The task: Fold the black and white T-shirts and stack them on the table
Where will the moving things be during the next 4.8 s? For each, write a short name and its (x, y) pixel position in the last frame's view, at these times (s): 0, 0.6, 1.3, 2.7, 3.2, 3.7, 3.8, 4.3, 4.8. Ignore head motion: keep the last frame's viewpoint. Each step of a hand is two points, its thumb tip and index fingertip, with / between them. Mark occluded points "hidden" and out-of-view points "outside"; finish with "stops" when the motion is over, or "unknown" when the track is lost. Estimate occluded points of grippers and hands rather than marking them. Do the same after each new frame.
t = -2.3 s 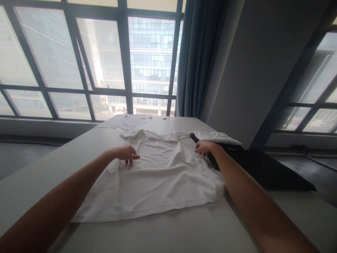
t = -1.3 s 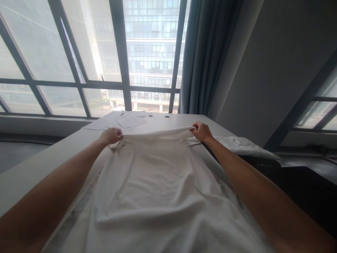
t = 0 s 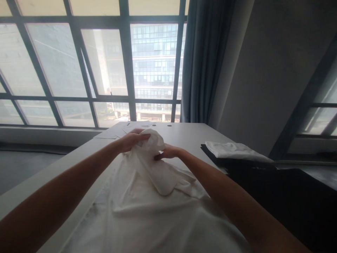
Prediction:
white T-shirt: (155, 188) (151, 190) (153, 180) (165, 177) (164, 161) (165, 168) (162, 160) (161, 150) (160, 154)
left hand: (152, 137)/(153, 140) (124, 127)/(121, 129) (113, 125)/(115, 127) (101, 168)/(97, 169) (108, 132)/(95, 138) unknown
right hand: (155, 163)/(151, 152) (172, 135)/(172, 138) (197, 126)/(195, 126) (231, 146)/(234, 145) unknown

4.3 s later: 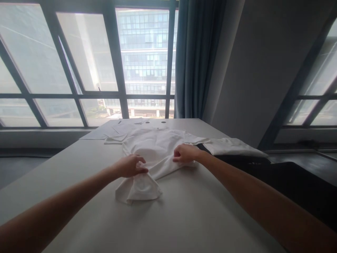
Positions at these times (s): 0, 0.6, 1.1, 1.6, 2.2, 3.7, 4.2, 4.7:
white T-shirt: (154, 151) (153, 155) (149, 160) (147, 151) (157, 174) (155, 164) (150, 170) (150, 168)
left hand: (146, 171)/(145, 164) (119, 174)/(115, 172) (98, 212)/(117, 185) unknown
right hand: (175, 160)/(177, 159) (188, 158)/(186, 158) (174, 171)/(170, 161) (176, 147)/(175, 148) (195, 175)/(199, 170) (184, 119)/(187, 122) (162, 136)/(163, 134) (160, 139)/(163, 140)

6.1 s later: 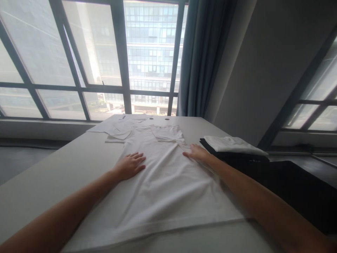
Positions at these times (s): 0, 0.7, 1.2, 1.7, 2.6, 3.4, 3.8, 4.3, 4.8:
white T-shirt: (158, 165) (160, 173) (150, 174) (149, 172) (152, 167) (150, 167) (146, 168) (145, 169) (150, 161)
left hand: (146, 165)/(147, 159) (184, 234)/(180, 223) (195, 193)/(190, 202) (190, 153)/(189, 156) (182, 187)/(181, 175) (184, 210)/(185, 200) (183, 208)/(188, 204) (182, 206)/(187, 204) (162, 186)/(162, 189)
right hand: (183, 153)/(189, 147) (228, 182)/(223, 177) (207, 182)/(216, 191) (203, 200)/(217, 204) (201, 191)/(198, 181) (187, 156)/(190, 156) (173, 148)/(175, 146) (170, 146)/(171, 145) (161, 143)/(164, 140)

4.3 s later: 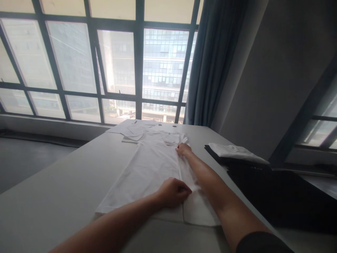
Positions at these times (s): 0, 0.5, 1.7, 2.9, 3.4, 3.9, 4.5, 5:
white T-shirt: (155, 165) (158, 161) (161, 164) (156, 168) (162, 170) (167, 167) (176, 168) (170, 170)
left hand: (187, 193)/(191, 193) (171, 176)/(171, 179) (149, 158)/(150, 152) (130, 146)/(126, 144) (128, 141)/(127, 142) (161, 120)/(159, 125) (181, 138)/(178, 141) (163, 153)/(160, 149)
right hand: (177, 149)/(178, 148) (169, 146)/(172, 143) (172, 146)/(173, 143) (160, 134)/(161, 134) (181, 147)/(181, 146) (186, 148)/(184, 149) (186, 148)/(184, 149) (183, 146)/(183, 145)

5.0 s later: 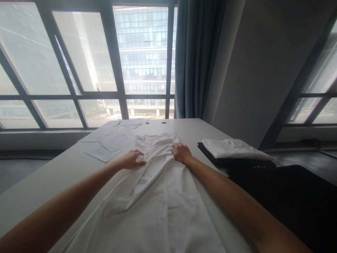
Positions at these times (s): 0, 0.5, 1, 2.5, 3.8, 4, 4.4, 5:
white T-shirt: (157, 183) (155, 177) (158, 173) (156, 174) (167, 178) (165, 178) (166, 189) (157, 175)
left hand: (146, 163)/(144, 157) (149, 162)/(145, 150) (150, 147)/(146, 141) (118, 196)/(117, 189) (143, 232)/(145, 220) (134, 212)/(137, 211) (138, 222)/(136, 216) (144, 227)/(146, 197)
right hand: (171, 149)/(172, 147) (154, 148)/(160, 142) (153, 152)/(158, 145) (183, 220)/(177, 187) (206, 217)/(201, 211) (204, 198)/(197, 194) (198, 221)/(200, 218) (155, 163)/(153, 157)

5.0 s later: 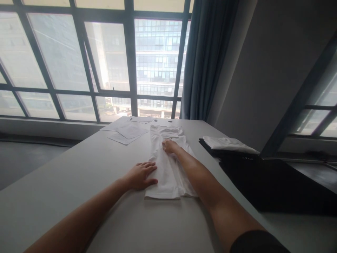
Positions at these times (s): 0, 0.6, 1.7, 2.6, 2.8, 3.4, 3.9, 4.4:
white T-shirt: (166, 156) (166, 159) (166, 162) (173, 158) (172, 161) (175, 163) (176, 166) (175, 166)
left hand: (158, 181)/(158, 168) (157, 186)/(158, 169) (160, 140)/(157, 138) (166, 169)/(165, 160) (166, 182)/(166, 168) (154, 194)/(156, 187) (154, 186)/(157, 184) (155, 180)/(153, 182)
right hand: (164, 149)/(162, 145) (153, 148)/(160, 144) (162, 154)/(162, 148) (178, 161)/(180, 155) (183, 170)/(184, 161) (214, 186)/(199, 174) (204, 182)/(199, 178) (204, 172)/(198, 170)

